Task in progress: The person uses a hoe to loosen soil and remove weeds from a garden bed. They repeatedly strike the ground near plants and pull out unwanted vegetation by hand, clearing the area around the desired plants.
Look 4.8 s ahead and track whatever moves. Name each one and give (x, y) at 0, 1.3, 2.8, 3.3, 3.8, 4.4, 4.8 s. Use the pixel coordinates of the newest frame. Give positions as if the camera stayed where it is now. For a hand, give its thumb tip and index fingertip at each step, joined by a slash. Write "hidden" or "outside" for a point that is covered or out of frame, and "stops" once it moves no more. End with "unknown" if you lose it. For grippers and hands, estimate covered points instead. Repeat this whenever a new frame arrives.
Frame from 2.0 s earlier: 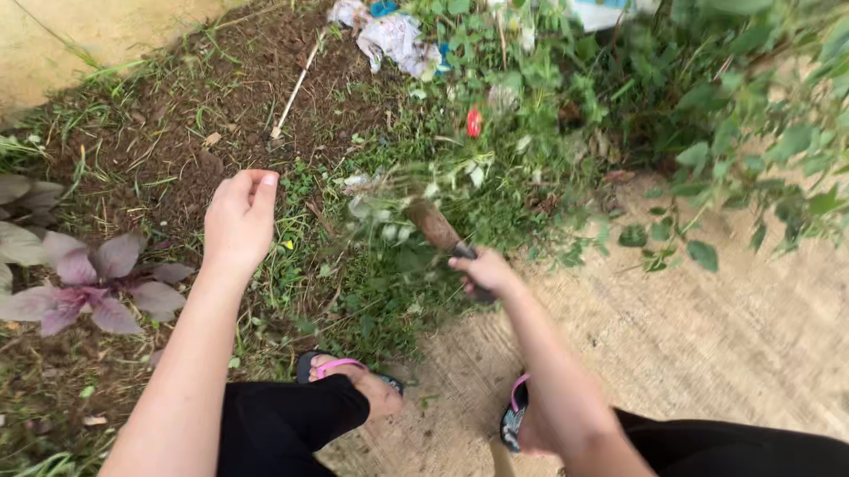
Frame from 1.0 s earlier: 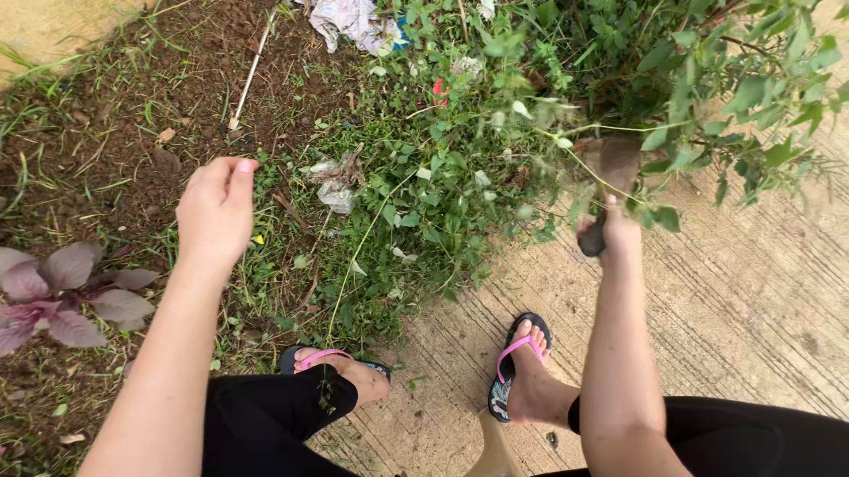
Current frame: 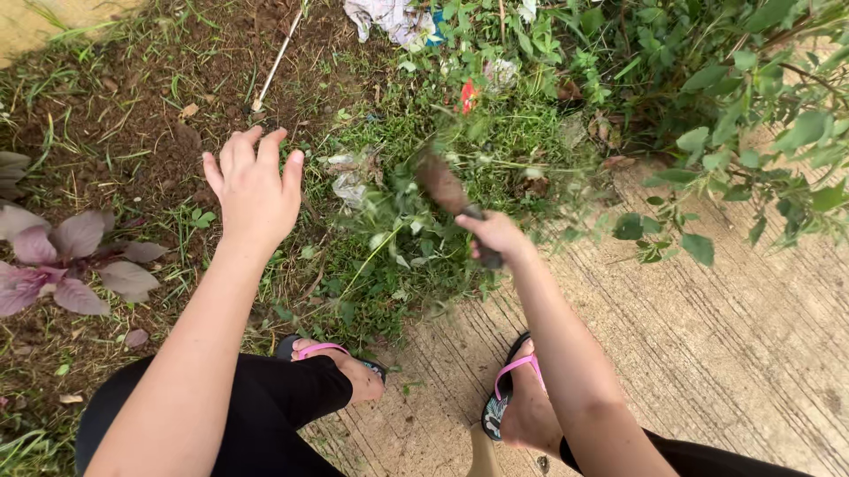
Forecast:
rusty machete with black handle: (455, 201) (572, 137) (524, 194) (504, 200) (589, 107) (618, 52) (538, 172)
left hand: (293, 154)/(276, 130) (340, 180)/(304, 132) (363, 198)/(336, 151) (334, 200)/(302, 154) (332, 196)/(297, 148) (332, 196)/(300, 149) (335, 194)/(304, 147)
right hand: (463, 218)/(467, 223) (561, 169)/(574, 175) (527, 199)/(546, 215) (516, 194)/(534, 205) (563, 156)/(569, 165) (603, 93)/(599, 97) (542, 180)/(556, 194)

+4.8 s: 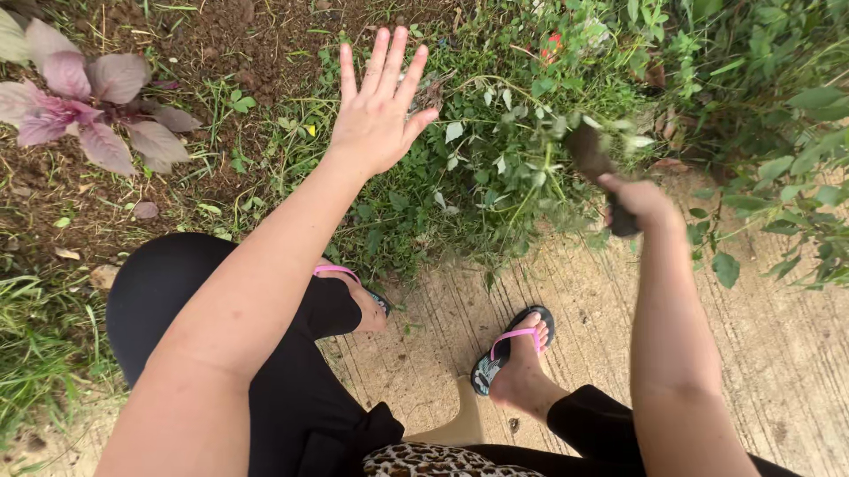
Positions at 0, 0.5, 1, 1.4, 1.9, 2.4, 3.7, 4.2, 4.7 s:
rusty machete with black handle: (600, 172) (539, 224) (555, 130) (577, 226) (475, 133) (639, 197) (491, 266) (445, 313) (424, 302)
left hand: (436, 111)/(421, 49) (430, 101)/(413, 38) (401, 42)/outside (357, 47)/outside (338, 20)/outside (316, 39)/outside unknown
right hand: (603, 181)/(606, 199) (544, 208)/(543, 216) (551, 165)/(554, 173) (567, 229)/(567, 233) (471, 161)/(475, 156) (628, 200)/(620, 215) (500, 276)/(504, 270) (457, 330)/(465, 327) (437, 340)/(454, 342)

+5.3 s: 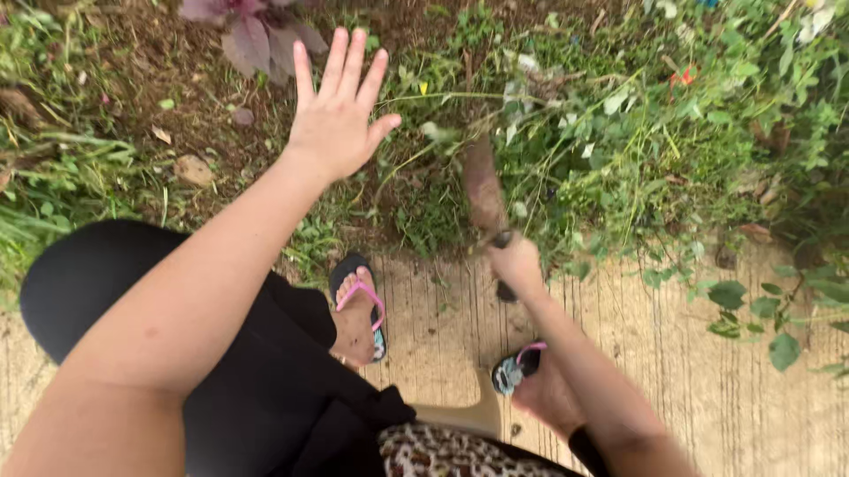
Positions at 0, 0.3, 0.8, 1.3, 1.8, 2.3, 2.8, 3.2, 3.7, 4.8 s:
rusty machete with black handle: (490, 209) (508, 295) (510, 278) (537, 300) (548, 294) (548, 290) (545, 292) (545, 293) (542, 295) (483, 286)
left hand: (401, 121)/(383, 54) (428, 125)/(414, 58) (428, 192)/(411, 180) (491, 223)/(492, 212) (486, 222)/(483, 214) (487, 221)/(483, 217) (488, 225)/(481, 219) (489, 221)/(481, 219) (480, 216)/(473, 219) unknown
right hand: (491, 251)/(497, 251) (504, 323)/(507, 330) (516, 311)/(530, 323) (549, 336)/(559, 346) (552, 327)/(563, 335) (556, 325)/(566, 335) (555, 327)/(564, 331) (556, 327)/(565, 333) (551, 326)/(561, 331) (473, 290)/(481, 294)

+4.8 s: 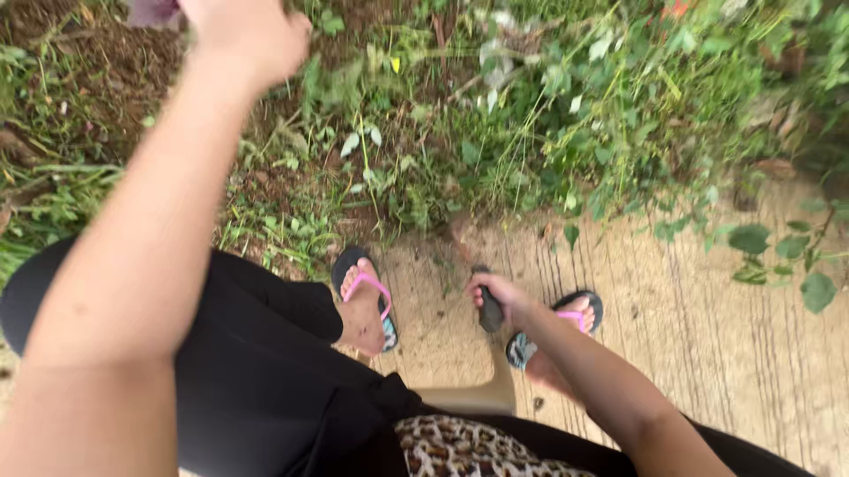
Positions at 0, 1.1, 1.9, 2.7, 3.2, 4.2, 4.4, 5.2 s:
rusty machete with black handle: (479, 276) (452, 268) (464, 264) (592, 214) (513, 211) (483, 191) (504, 195) (558, 172)
right hand: (469, 281)/(478, 284) (455, 286)/(454, 288) (468, 278)/(472, 284) (576, 224)/(577, 230) (510, 234)/(519, 242) (492, 214)/(500, 216) (497, 217)/(504, 197) (526, 193)/(525, 191)

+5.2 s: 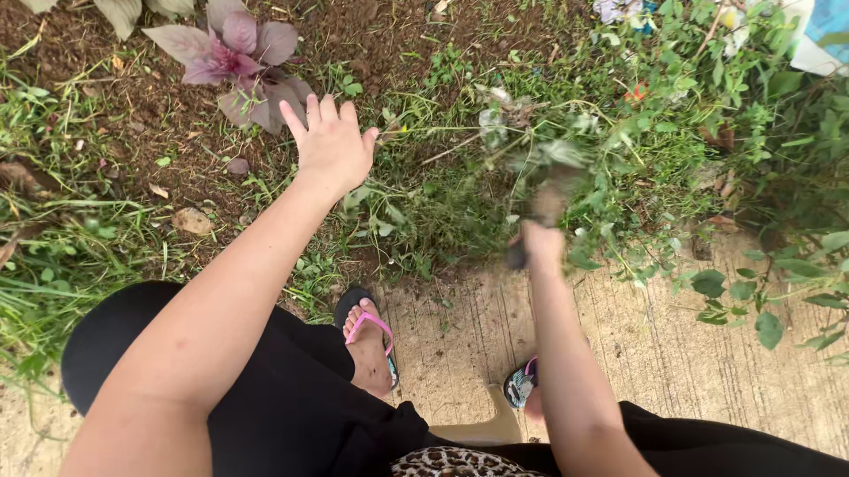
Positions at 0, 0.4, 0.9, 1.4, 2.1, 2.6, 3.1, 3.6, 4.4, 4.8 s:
rusty machete with black handle: (541, 216) (489, 212) (435, 215) outside (705, 187) (754, 205) (751, 213) (772, 201) (648, 222) (580, 226)
left hand: (372, 132)/(342, 105) (379, 119)/(348, 90) (385, 107)/(355, 75) (390, 63)/(354, 22) (555, 115)/(541, 46) (592, 126)/(576, 59) (601, 120)/(578, 56) (618, 122)/(598, 58) (630, 127)/(613, 63) (640, 127)/(621, 64)
right hand: (515, 234)/(514, 233) (484, 230)/(484, 224) (442, 242)/(444, 239) outside (674, 198)/(675, 202) (683, 206)/(681, 205) (692, 221)/(689, 224) (703, 229)/(705, 226) (638, 247)/(641, 254) (569, 243)/(566, 244)

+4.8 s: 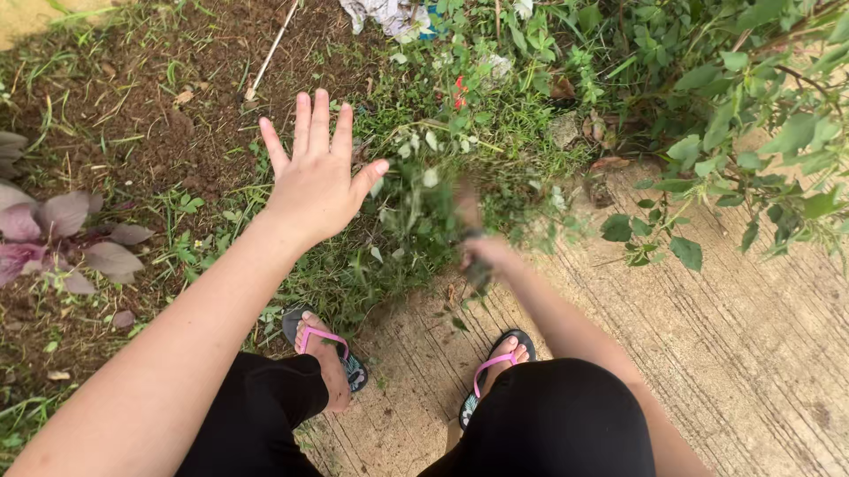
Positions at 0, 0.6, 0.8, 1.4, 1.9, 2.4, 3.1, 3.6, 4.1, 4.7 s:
rusty machete with black handle: (470, 228) (468, 193) (473, 200) (460, 167) (388, 195) (550, 119) (426, 166) (514, 135) (402, 160) (446, 138)
left hand: (384, 160)/(342, 104) (376, 163)/(333, 111) (372, 166)/(330, 114) (369, 164)/(326, 114) (341, 153)/(294, 99) (293, 137)/(232, 84) (300, 134)/(242, 79) (294, 138)/(235, 84) (277, 134)/(209, 83) (279, 135)/(215, 86)
right hand: (466, 250)/(466, 251) (467, 211)/(469, 213) (478, 229)/(486, 228) (455, 198)/(456, 191) (403, 212)/(406, 214) (502, 145)/(503, 147) (426, 181)/(429, 182) (473, 162)/(472, 167) (410, 192)/(412, 167) (453, 160)/(463, 158)

